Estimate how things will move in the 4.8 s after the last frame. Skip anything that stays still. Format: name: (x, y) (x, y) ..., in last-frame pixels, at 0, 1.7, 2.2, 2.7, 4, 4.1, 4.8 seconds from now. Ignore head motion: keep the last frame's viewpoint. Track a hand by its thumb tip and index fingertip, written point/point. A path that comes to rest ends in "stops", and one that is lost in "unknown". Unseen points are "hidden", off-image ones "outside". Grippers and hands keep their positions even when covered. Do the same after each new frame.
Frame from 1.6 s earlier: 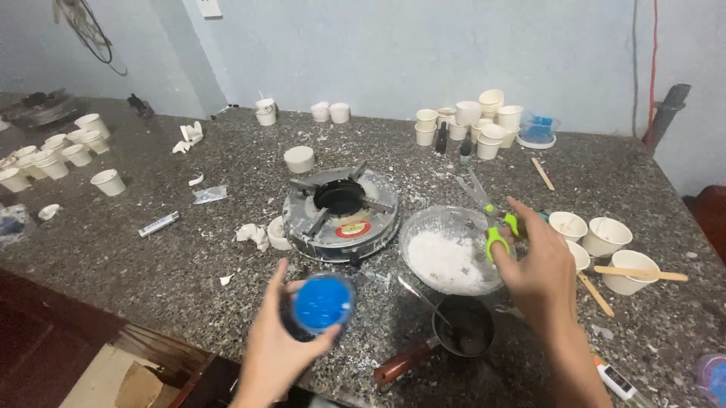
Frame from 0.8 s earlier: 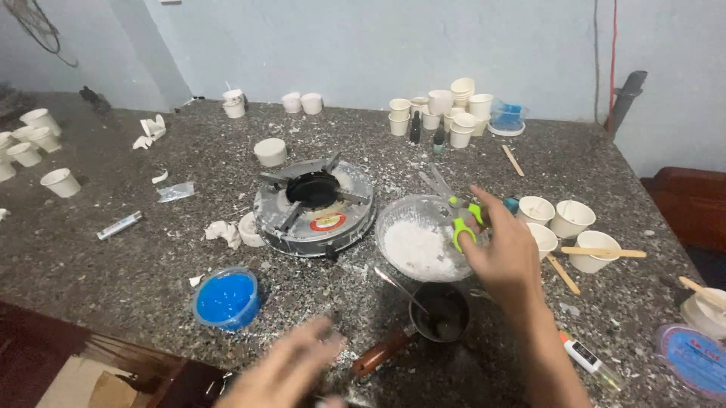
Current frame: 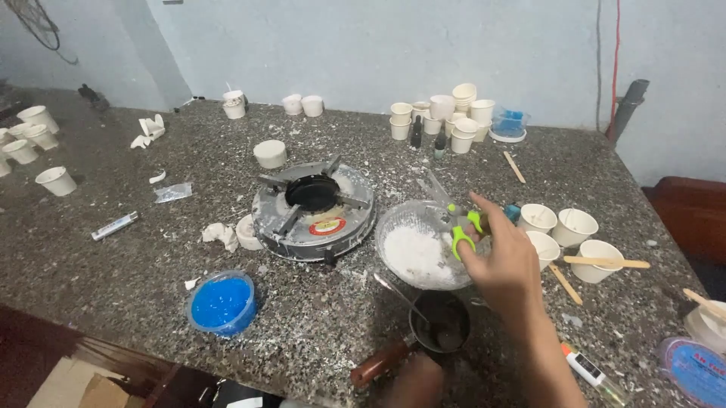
green-handled scissors: (453, 210) (450, 206) (450, 207) (456, 208) (466, 202) (451, 211) (434, 219)
left hand: (359, 358)/(356, 367) (357, 364)/(329, 351) unknown
right hand: (465, 241)/(473, 197) (466, 239)/(477, 189) (459, 243)/(474, 191) (469, 243)/(481, 197) (478, 235)/(481, 205) (462, 245)/(464, 221) (446, 253)/(445, 230)

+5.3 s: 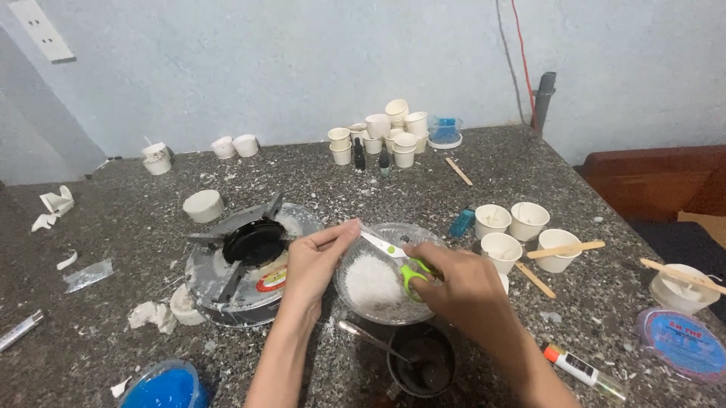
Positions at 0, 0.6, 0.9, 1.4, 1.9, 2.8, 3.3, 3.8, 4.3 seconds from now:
left hand: (360, 229)/(358, 221) (361, 230)/(360, 227) (365, 229)/(360, 221) (360, 231)/(360, 217) (363, 229)/(359, 219) (363, 235)/(361, 218) (365, 229)/(360, 219) (362, 232)/(358, 226) (362, 239)/(360, 236)

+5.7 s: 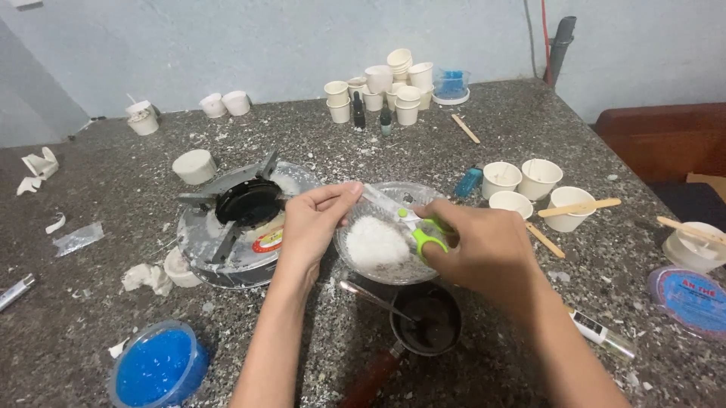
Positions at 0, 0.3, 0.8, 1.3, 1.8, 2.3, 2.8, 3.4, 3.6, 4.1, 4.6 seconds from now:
green-handled scissors: (404, 213) (409, 208) (403, 214) (415, 197) (410, 194) (400, 203) stops
left hand: (362, 186)/(358, 183) (353, 185)/(352, 174) (355, 183)/(347, 170) (352, 188)/(349, 174) (366, 185)/(365, 179) (367, 185)/(362, 167) stops
right hand: (429, 236)/(422, 217) (430, 236)/(429, 213) (424, 237)/(420, 218) (435, 224)/(431, 202) (431, 219)/(427, 194) (424, 229)/(419, 205) (425, 229)/(415, 207) (431, 234)/(419, 213) stops

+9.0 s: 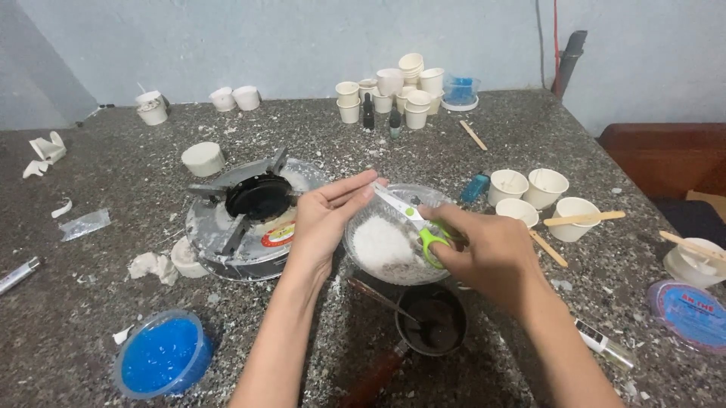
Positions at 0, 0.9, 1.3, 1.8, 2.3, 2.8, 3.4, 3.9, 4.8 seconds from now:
green-handled scissors: (411, 212) (412, 213) (413, 215) (429, 196) (454, 183) (461, 183) (450, 178) (466, 174) (444, 203)
clear plastic bowl of white powder: (399, 233) (399, 233) (399, 233) (399, 233) (404, 235) (404, 234) (402, 236) (413, 236) (407, 175)
left hand: (379, 191)/(374, 170) (380, 191)/(373, 168) (379, 190)/(370, 169) (376, 185)/(370, 169) (386, 203)/(388, 201) (370, 209)/(377, 185) (359, 202)/(356, 187) (366, 208)/(367, 202) (347, 184)/(347, 167)
right hand: (439, 245)/(427, 222) (440, 246)/(424, 220) (442, 249)/(429, 217) (441, 234)/(443, 209) (464, 220)/(463, 189) (463, 221)/(471, 195) (462, 218)/(455, 178) (473, 208)/(476, 177) (462, 236)/(456, 218)

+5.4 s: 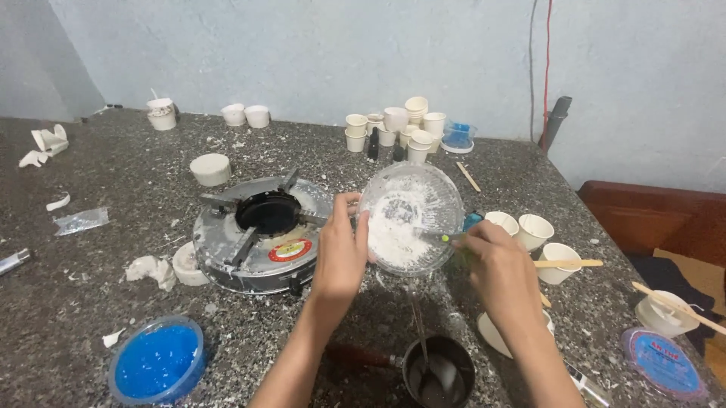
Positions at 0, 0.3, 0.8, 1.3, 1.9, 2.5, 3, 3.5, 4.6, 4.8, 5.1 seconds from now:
green-handled scissors: (445, 239) (436, 236) (431, 242) (416, 261) (453, 219) (452, 220) (476, 205) (473, 207) (427, 229) (426, 231) (420, 233)
clear plastic bowl of white powder: (411, 219) (406, 225) (412, 234) (413, 234) (422, 239) (411, 246) stops
left hand: (364, 216)/(358, 201) (366, 213)/(361, 202) (370, 216)/(365, 207) (369, 220)/(363, 211) (366, 233)/(359, 216) (358, 231)/(358, 219) (392, 247)/(394, 245) (406, 256)/(402, 260) (401, 195)/(402, 181) (396, 198)/(393, 184) (394, 205)/(392, 191)
right hand: (469, 256)/(453, 251) (463, 254)/(447, 255) (459, 257)/(436, 244) (445, 261)/(421, 246) (481, 240)/(469, 212) (483, 243)/(476, 204) (467, 239)/(483, 209) (472, 247)/(479, 213) (430, 265)/(436, 244) (427, 267)/(435, 245) (426, 269)/(429, 246)

